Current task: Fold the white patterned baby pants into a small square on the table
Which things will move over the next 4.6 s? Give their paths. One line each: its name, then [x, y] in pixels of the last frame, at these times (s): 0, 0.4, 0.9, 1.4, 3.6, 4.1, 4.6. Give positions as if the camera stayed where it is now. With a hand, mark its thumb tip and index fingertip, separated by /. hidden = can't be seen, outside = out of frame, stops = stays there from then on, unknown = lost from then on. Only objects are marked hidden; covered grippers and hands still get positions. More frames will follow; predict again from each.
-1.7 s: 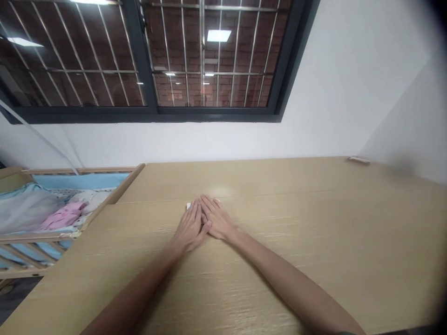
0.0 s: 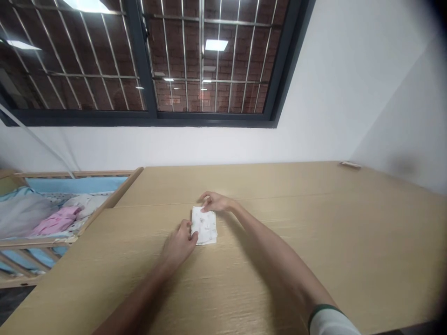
white patterned baby pants: [204, 226] [204, 225] [202, 222] [203, 226] hidden outside outside
left hand: [195, 230]/[191, 225] [210, 245]/[207, 229] [220, 261]/[211, 239] [218, 258]/[211, 233] unknown
right hand: [201, 213]/[200, 200] [197, 207]/[193, 196] [198, 232]/[187, 221] [199, 213]/[193, 203] unknown

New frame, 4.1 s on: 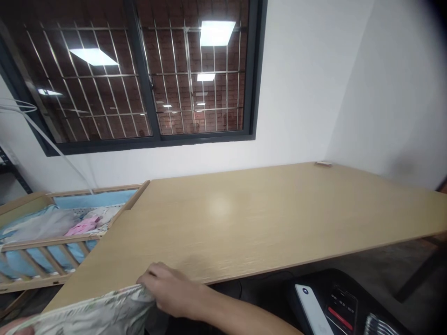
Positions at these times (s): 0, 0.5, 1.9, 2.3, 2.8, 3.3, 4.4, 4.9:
white patterned baby pants: [94, 316] [172, 243] [201, 238] [198, 237] [197, 235] [190, 231] [181, 226] [184, 237]
right hand: [157, 293]/[139, 290] [207, 201]/[205, 196] [213, 198]/[214, 198] [213, 199]/[215, 198] [211, 196]/[214, 198] [201, 190]/[203, 186] [163, 266]/[148, 253] [173, 225]/[167, 218]

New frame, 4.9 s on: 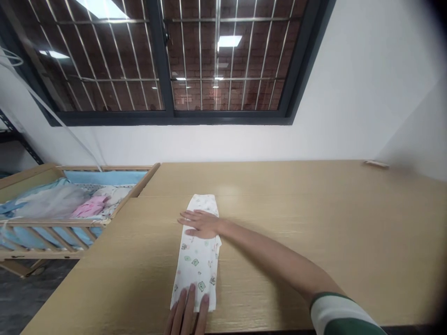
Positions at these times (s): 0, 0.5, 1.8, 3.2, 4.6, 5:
white patterned baby pants: [199, 249] [204, 246] [216, 247] [215, 229] [216, 217] [216, 216]
right hand: [186, 233]/[179, 220] [194, 205]/[190, 195] [240, 283]/[231, 285] [205, 233]/[197, 220] [224, 212]/[224, 204] [226, 213]/[226, 203]

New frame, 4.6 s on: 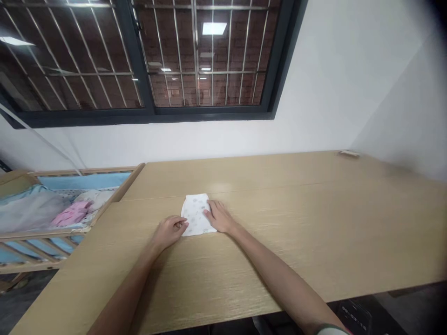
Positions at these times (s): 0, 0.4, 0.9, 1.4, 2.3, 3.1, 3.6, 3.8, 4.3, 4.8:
white patterned baby pants: [198, 216] [198, 215] [198, 216] [196, 212] [196, 211] [198, 208] [194, 207] [195, 208] [196, 206] [200, 208]
left hand: [187, 223]/[187, 222] [187, 229]/[186, 224] [188, 231]/[187, 226] [187, 232]/[191, 228] [181, 226]/[186, 223] [185, 204]/[183, 204] [201, 217]/[194, 200] [196, 217]/[189, 201] [194, 217]/[193, 202] [189, 212]/[187, 205]
right hand: [206, 211]/[206, 202] [208, 212]/[208, 202] [209, 211]/[209, 202] [206, 214]/[203, 209] [212, 221]/[207, 217] [209, 201]/[211, 200] [197, 209]/[194, 197] [202, 207]/[201, 196] [208, 214]/[200, 200] [201, 195]/[202, 187]

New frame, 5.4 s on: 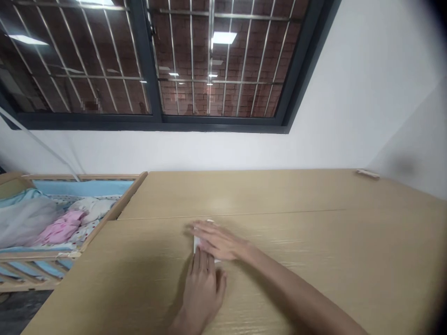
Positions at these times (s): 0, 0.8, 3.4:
white patterned baby pants: [205, 243] [207, 242] [182, 321]
left hand: [220, 269]/[213, 253] [226, 276]/[216, 251] [116, 264]/[114, 254]
right hand: [201, 243]/[189, 230] [205, 226]/[197, 215] [222, 258]/[220, 247]

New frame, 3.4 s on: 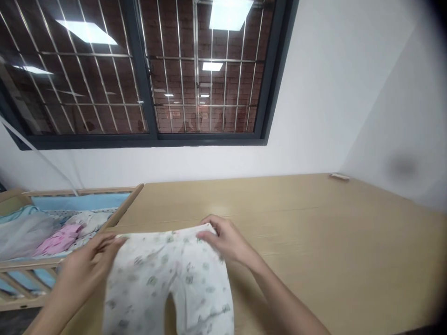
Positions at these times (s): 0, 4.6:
white patterned baby pants: [170, 279] [191, 265]
left hand: [122, 242]/[119, 240] [183, 318]/[192, 303]
right hand: [199, 233]/[199, 228] [186, 226]/[180, 217]

